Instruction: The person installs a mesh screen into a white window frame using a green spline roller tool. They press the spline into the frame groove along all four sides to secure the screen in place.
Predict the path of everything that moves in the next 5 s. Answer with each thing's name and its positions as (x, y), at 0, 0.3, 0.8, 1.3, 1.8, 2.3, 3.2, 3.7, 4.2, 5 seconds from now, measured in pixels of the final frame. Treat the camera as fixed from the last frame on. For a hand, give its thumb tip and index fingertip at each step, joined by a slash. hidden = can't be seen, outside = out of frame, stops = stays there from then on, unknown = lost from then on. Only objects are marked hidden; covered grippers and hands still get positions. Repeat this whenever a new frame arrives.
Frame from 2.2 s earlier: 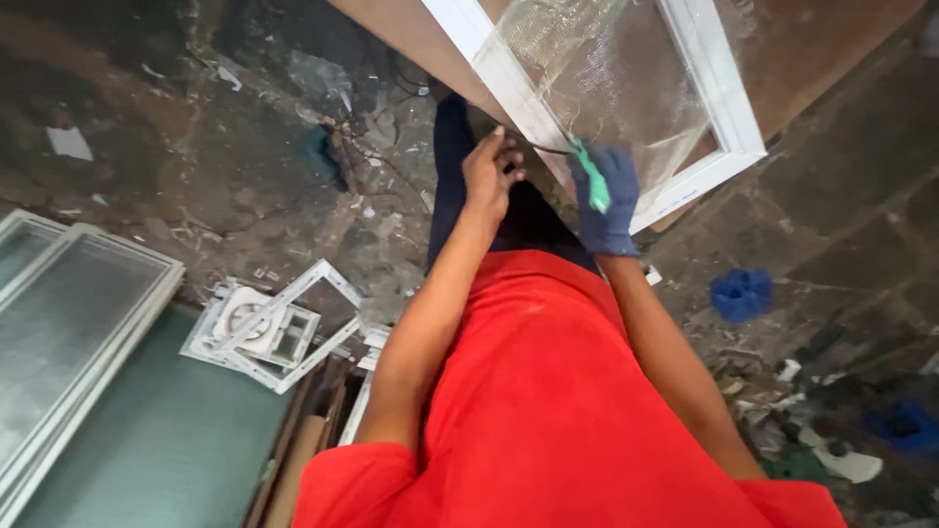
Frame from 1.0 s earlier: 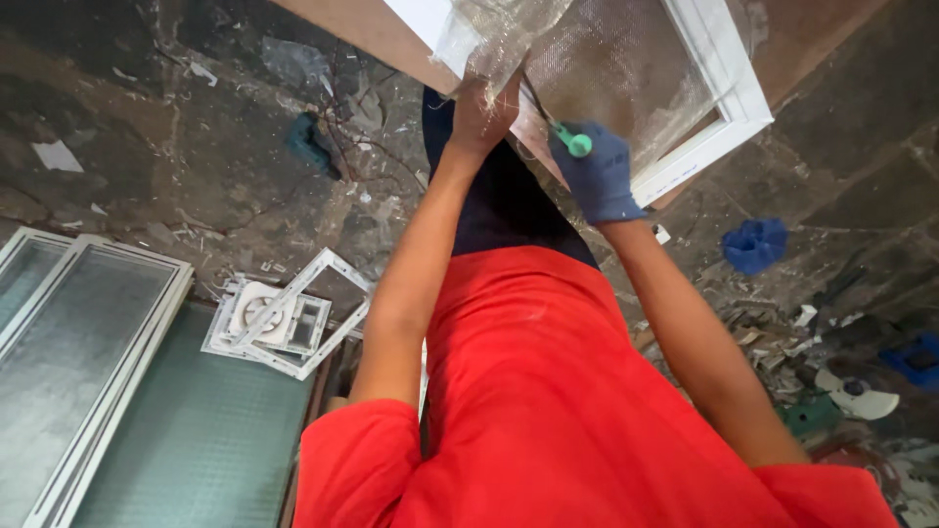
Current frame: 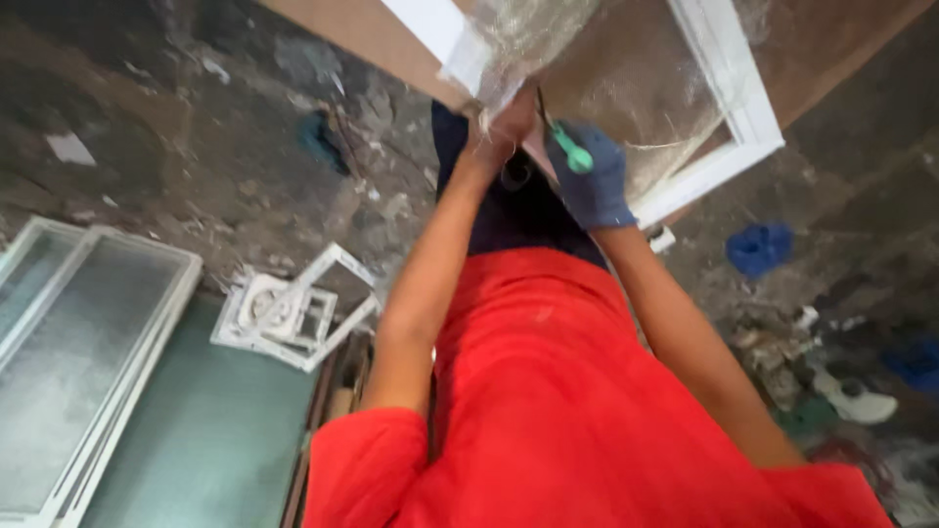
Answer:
green spline roller: (569, 148) (597, 177) (584, 168) (771, 171) (822, 144) (823, 181) (802, 127) (790, 95) stops
white window frame: (605, 76) (598, 65) (588, 51) (545, 52) (531, 35) (553, 61) (563, 98) (584, 101) (620, 108) (653, 103)
mesh screen sheet: (605, 73) (598, 61) (596, 56) (579, 66) (568, 62) (565, 72) (555, 100) (578, 103) (621, 111) (656, 102)
left hand: (529, 82)/(536, 57) (533, 83)/(538, 58) (529, 84)/(537, 58) (662, 193)/(647, 180) (673, 192)/(672, 182) (675, 183)/(672, 174) (659, 189)/(657, 166) (628, 240)/(621, 222) (606, 222)/(607, 207) (606, 210)/(608, 213)
right hand: (553, 144)/(559, 135) (572, 165)/(579, 156) (569, 156)/(576, 146) (725, 132)/(769, 122) (752, 118)/(786, 105) (798, 148)/(872, 139) (667, 166)/(679, 153) (669, 163)/(690, 188) (678, 160)/(678, 174) (692, 161)/(684, 165)

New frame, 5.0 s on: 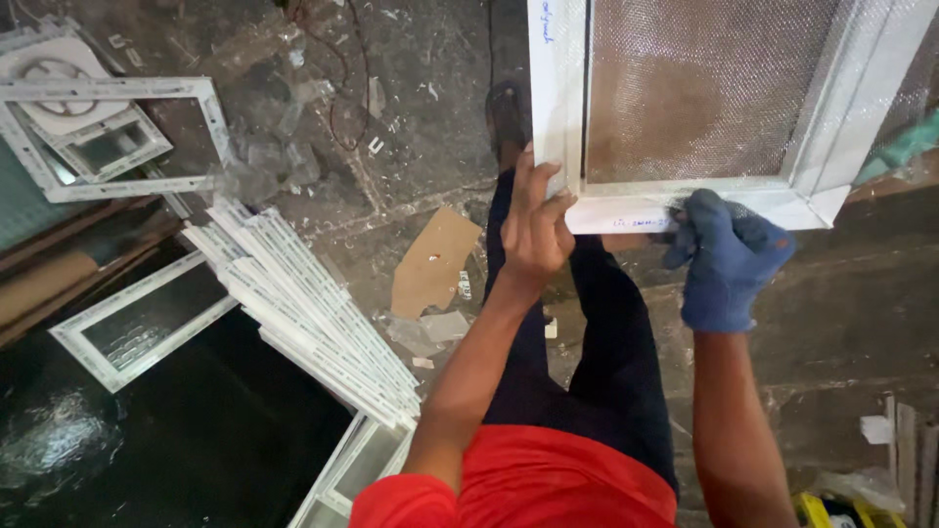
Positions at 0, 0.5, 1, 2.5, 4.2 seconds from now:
white window frame: (712, 81) (720, 38) (716, 83) (720, 133) (722, 59)
mesh screen sheet: (712, 88) (728, 37) (720, 80) (724, 144) (729, 59)
left hand: (559, 191)/(560, 193) (571, 196)/(580, 181) (579, 212)/(581, 197) (563, 222)/(564, 201) unknown
right hand: (698, 196)/(682, 199) (615, 190)/(608, 210) (602, 186)/(610, 214) (600, 240)/(605, 251) (591, 230)/(599, 255)

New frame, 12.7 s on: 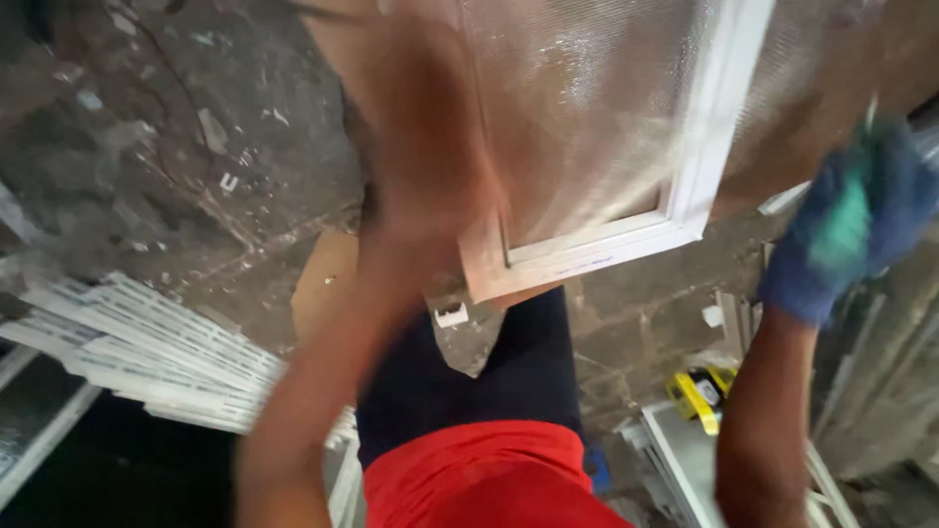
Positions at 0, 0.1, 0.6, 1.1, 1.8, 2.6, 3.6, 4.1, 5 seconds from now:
green spline roller: (847, 205) (802, 158) (841, 110) (841, 110) (841, 110) (809, 153) (511, 292) (503, 265) (472, 105)
white window frame: (587, 117) (587, 117) (575, 120) (620, 107) hidden hidden hidden hidden hidden
mesh screen sheet: (609, 110) (609, 110) (578, 120) (591, 89) outside outside hidden hidden (539, 39)
black rubber spline cord: (330, 15) (330, 15) (330, 15) (330, 15) (330, 15) (330, 15) (330, 15) (330, 15) (408, 67)
right hand: (839, 168)/(895, 136) (831, 142)/(866, 93) (672, 198)/(739, 146) (676, 177)/(707, 139) (637, 106)/(665, 77) (827, 163)/(845, 148) (490, 281)/(513, 265) (481, 253)/(497, 241) (442, 101)/(459, 107)

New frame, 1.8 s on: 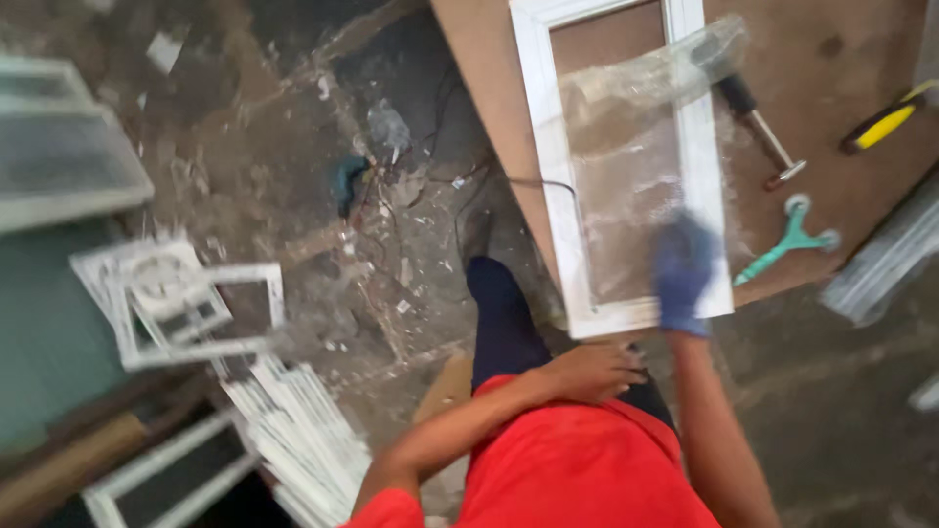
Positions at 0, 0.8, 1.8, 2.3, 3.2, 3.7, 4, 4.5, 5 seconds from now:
green spline roller: (789, 242) (814, 281) (599, 342) (596, 336) (580, 236) (580, 241) (578, 230) (582, 223) (586, 221)
mesh screen sheet: (646, 169) (646, 169) hidden hidden (615, 211) (624, 195) (624, 210) (628, 205) (626, 186)
black rubber spline cord: (571, 189) (571, 189) (571, 189) (571, 189) (550, 198) (570, 149) (565, 151) (561, 155) (560, 144)
left hand: (616, 379)/(627, 370) (550, 245)/(546, 243) unknown
right hand: (670, 239)/(681, 225) (831, 288)/(839, 277) (586, 337)/(601, 329) (581, 329)/(592, 324) (564, 235)/(573, 241) (563, 238)/(571, 237) (562, 230)/(569, 232) (560, 215)/(568, 219) (564, 218)/(574, 224)

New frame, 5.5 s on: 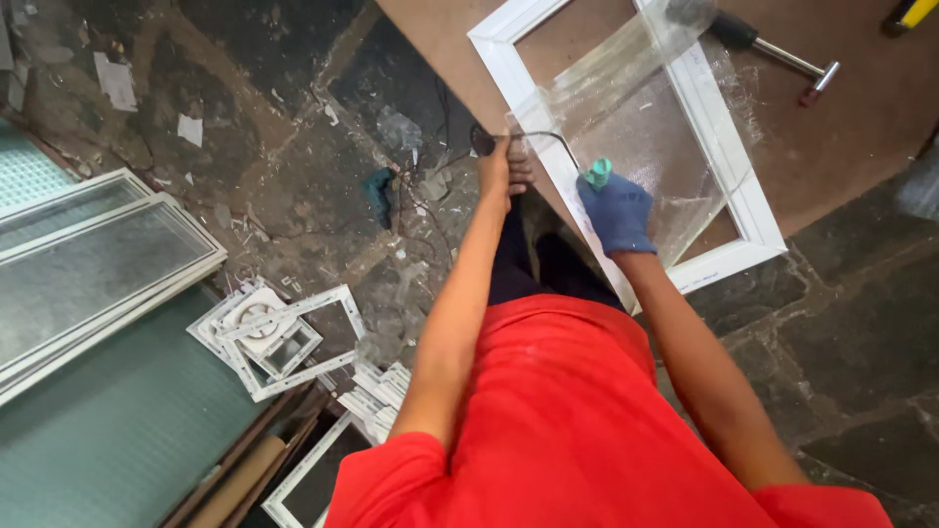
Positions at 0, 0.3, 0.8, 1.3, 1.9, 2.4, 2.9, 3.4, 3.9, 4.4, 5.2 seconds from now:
green spline roller: (596, 175) (597, 179) (600, 183) (603, 188) (604, 189) (578, 154) (582, 162) (583, 160) (573, 140) (557, 98) (557, 72)
black rubber spline cord: (550, 135) (545, 136) (538, 95) (533, 75) (539, 82) (533, 82) (536, 60) (521, 67) (527, 74) (519, 61) (501, 60)
left hand: (509, 119)/(528, 148) (520, 124)/(526, 127) (535, 75)/(528, 90) (541, 51)/(518, 39) (531, 54)/(524, 50) (523, 55)/(522, 62) (542, 48)/(533, 44) (517, 55)/(509, 56) (521, 58)/(516, 63) (525, 57)/(515, 57) (519, 64)/(516, 59)
right hand: (577, 177)/(589, 185) (579, 181)/(594, 191) (580, 185)/(595, 192) (584, 186)/(596, 194) (580, 183)/(590, 177) (563, 154)/(570, 149) (560, 157)/(571, 154) (560, 154)/(570, 151) (551, 137)/(560, 129) (533, 98)/(543, 91) (528, 83)/(539, 80)

